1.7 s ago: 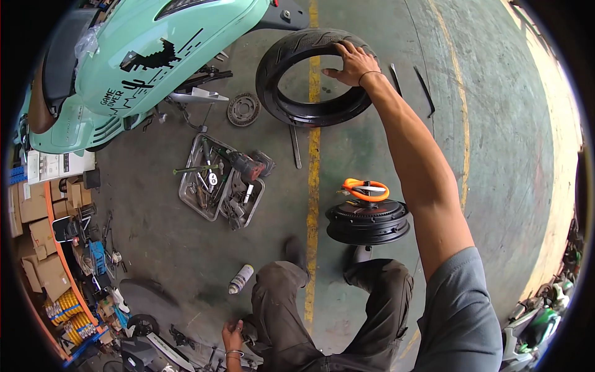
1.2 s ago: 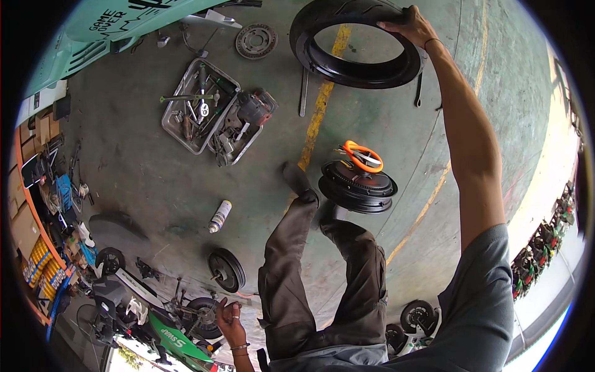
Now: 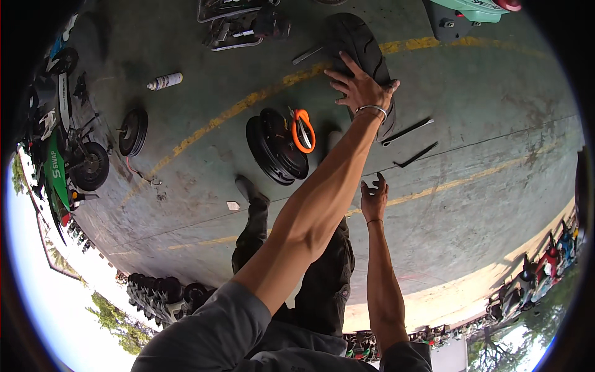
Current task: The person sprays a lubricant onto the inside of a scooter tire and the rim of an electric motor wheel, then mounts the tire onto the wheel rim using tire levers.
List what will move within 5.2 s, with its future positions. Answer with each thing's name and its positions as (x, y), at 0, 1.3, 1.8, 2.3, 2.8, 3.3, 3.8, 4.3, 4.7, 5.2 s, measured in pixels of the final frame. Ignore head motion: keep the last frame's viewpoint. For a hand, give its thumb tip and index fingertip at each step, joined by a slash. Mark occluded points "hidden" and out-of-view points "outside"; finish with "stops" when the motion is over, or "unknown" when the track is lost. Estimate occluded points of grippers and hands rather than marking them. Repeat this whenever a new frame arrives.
black scooter tire: (363, 73) (189, 198) (231, 192) (230, 197) (240, 197) (244, 205) (243, 205) (238, 203) (237, 195) (254, 198)
hub motor wheel with orange cable: (278, 146) (274, 142) (279, 142) (244, 185) (246, 186) (241, 199) (245, 196) (242, 195) (239, 186) (239, 187)
left hand: (395, 87)/(336, 55) (200, 222)/(170, 224) (253, 204)/(222, 209) (245, 213)/(229, 215) (255, 221)/(238, 223) (213, 210)/(228, 207) (214, 186)/(221, 199) (220, 223)/(231, 221) (237, 184)/(235, 172) (226, 206)/(235, 204)
right hand: (362, 184)/(378, 173) (275, 162)/(299, 138) (291, 156)/(307, 135) (266, 207)/(272, 189) (260, 208)/(267, 192) (238, 195)/(242, 181) (231, 195)/(235, 185) (236, 220)/(245, 205) (241, 223)/(253, 196) (248, 209)/(247, 194)

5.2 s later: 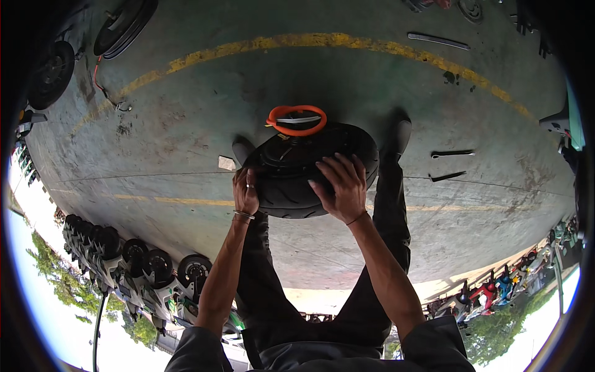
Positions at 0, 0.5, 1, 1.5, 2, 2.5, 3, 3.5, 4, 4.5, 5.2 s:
black scooter tire: (311, 172) (305, 120) (311, 109) (313, 112) (322, 49) (317, 26) (329, 26) (322, 21) (325, 25) (320, 23) (320, 23)
hub motor wheel with orange cable: (302, 152) (307, 142) (323, 120) (327, 124) (342, 59) (331, 31) (340, 33) (334, 28) stops
lubricant spray can: hidden hidden outside outside outside outside outside outside (152, 25) (136, 83) (151, 73)
left hand: (250, 170)/(260, 169) (246, 81)/(252, 103) (258, 68)/(246, 91) (289, 86)/(272, 89) outside/(287, 2) outside outside outside (140, 27)/(128, 34) (128, 84)/(121, 92) (165, 35)/(166, 28)
right hand: (306, 189)/(315, 166) (328, 68)/(336, 77) (383, 114)/(368, 117) (352, 134)/(339, 124) (384, 83)/(366, 69) (385, 73)/(363, 74) (394, 78)/(381, 75) (390, 73)/(375, 73) (390, 72)/(378, 73) (432, 54)/(433, 53) (441, 55)/(448, 52)

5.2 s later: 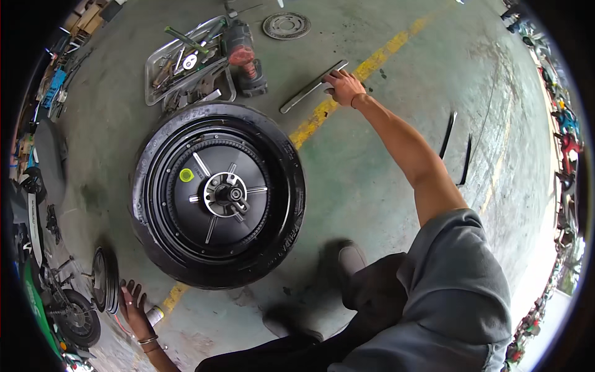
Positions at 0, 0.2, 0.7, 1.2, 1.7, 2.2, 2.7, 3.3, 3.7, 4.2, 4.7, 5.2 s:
tire lever with ring end: (448, 136) (451, 129) (438, 150) (258, 260) (217, 248) (274, 276) (310, 268) (311, 259) (301, 251) stops
flat silver tire lever: (313, 86) (313, 86) (313, 86) (313, 86) (313, 86) (313, 86) (313, 86) (313, 86) (313, 86) (319, 87) (352, 103) (280, 157)
left hand: (122, 292)/(124, 282) (119, 226)/(122, 218) (132, 180)/(127, 186) (141, 196)/(134, 193) (147, 203)/(137, 196) (143, 198)/(131, 193) (139, 201)/(131, 194) (143, 200)/(134, 192) (143, 207)/(133, 196) (141, 215)/(132, 209) (144, 206)/(137, 201) (148, 193)/(147, 192)
right hand: (333, 92)/(333, 82) (434, 135)/(446, 138) (441, 153)/(437, 159) (331, 224)/(338, 212) (280, 203)/(292, 198) (333, 268)/(341, 264) (346, 284)/(351, 277) (330, 271)/(351, 254) (331, 173)/(337, 167) (326, 91)/(318, 81) (356, 96)/(356, 91) (304, 154)/(302, 145)

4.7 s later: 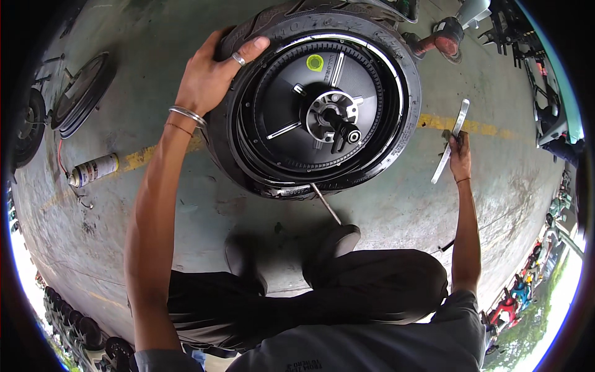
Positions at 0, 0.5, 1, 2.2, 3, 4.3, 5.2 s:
hub motor wheel with orange cable: (325, 113) (335, 110) (336, 113) (337, 103) stops
tire lever with ring end: (327, 206) (327, 206) (327, 206) (327, 206) (326, 208) (273, 208) (272, 189)
flat silver tire lever: (451, 141) (442, 156) (422, 100) (401, 187) (401, 196) (357, 211) (363, 216)
left hand: (263, 43)/(230, 32) (290, 38)/(252, 33) (289, 35)/(242, 30) (245, 183)/(232, 184) (329, 180)/(326, 183) (270, 203)/(269, 211) (272, 181)/(270, 183)
right hand: (452, 138)/(453, 134) (436, 156)/(436, 148) (418, 123)/(422, 116) (403, 188)/(405, 186) (395, 188)/(399, 186) (352, 205)/(353, 202) (362, 203)/(367, 199)

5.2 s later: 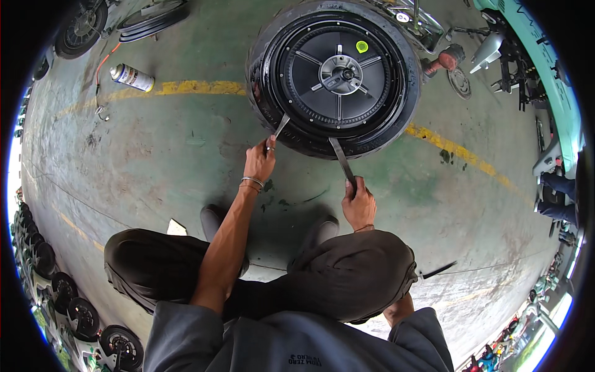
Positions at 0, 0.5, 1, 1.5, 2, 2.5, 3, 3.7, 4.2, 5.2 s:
black scooter tire: (334, 79) (334, 79) (334, 79) (334, 79) (334, 79) (334, 79) (334, 79) (334, 79) (334, 79) (341, 97)
hub motor wheel with orange cable: (339, 74) (339, 74) (339, 74) (339, 74) (339, 74) (339, 74) (339, 74) (339, 74) (339, 74) (346, 96)
tire lever with ring end: (271, 141) (278, 147) (283, 151) (273, 134) (270, 132) (269, 128) (261, 123) (266, 124) (266, 151) (266, 151)
flat silver tire lever: (349, 174) (414, 84) (409, 102) (392, 171) (383, 172) (383, 172) (383, 173) (379, 177) (375, 186) (375, 179)
left hand: (274, 136)/(271, 143) (278, 142)/(276, 154) (282, 144)/(279, 161) (275, 131)/(268, 145) (272, 129)/(267, 136) (269, 125)/(266, 134) (264, 120)/(258, 134) (292, 122)/(269, 120) (306, 110)/(278, 107) (362, 36)/(342, 13)
right hand: (349, 182)/(355, 181) (405, 97)/(413, 95) (410, 119)/(419, 117) (394, 182)/(399, 179) (381, 185)/(387, 183) (380, 181)/(385, 181) (375, 181)/(379, 181) (367, 179)/(373, 180) (361, 188)/(366, 190) (430, 276)/(426, 279)

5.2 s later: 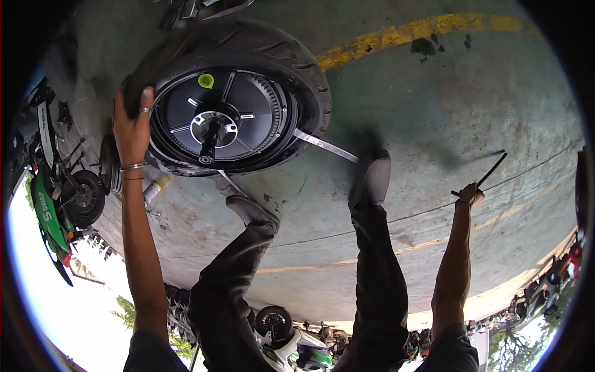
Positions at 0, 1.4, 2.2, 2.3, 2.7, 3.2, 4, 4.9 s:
black scooter tire: (228, 100) (217, 100) (216, 98) (212, 100) (219, 98) (222, 96) (211, 100) (220, 97)
hub motor wheel with orange cable: (218, 121) (199, 129) (198, 128) (195, 130) (205, 128) (211, 125) (195, 130) (206, 125)
black L-shaped tire lever: (483, 179) (256, 138) (243, 131) (241, 135) (244, 126) (245, 99) (289, 91) (295, 169)
left hand: (150, 89)/(127, 79) (173, 71)/(144, 35) (174, 71)/(144, 36) (172, 78)/(143, 43) (184, 75)/(155, 36) (191, 61)/(157, 31) (170, 64)/(149, 38) (181, 66)/(157, 43)
right hand: (474, 181)/(471, 184) (263, 129)/(275, 150) (249, 114)/(262, 132) (248, 116)/(261, 137) (252, 119)/(266, 144) (248, 100)/(270, 111) (292, 91)/(322, 112) (288, 182)/(319, 235)

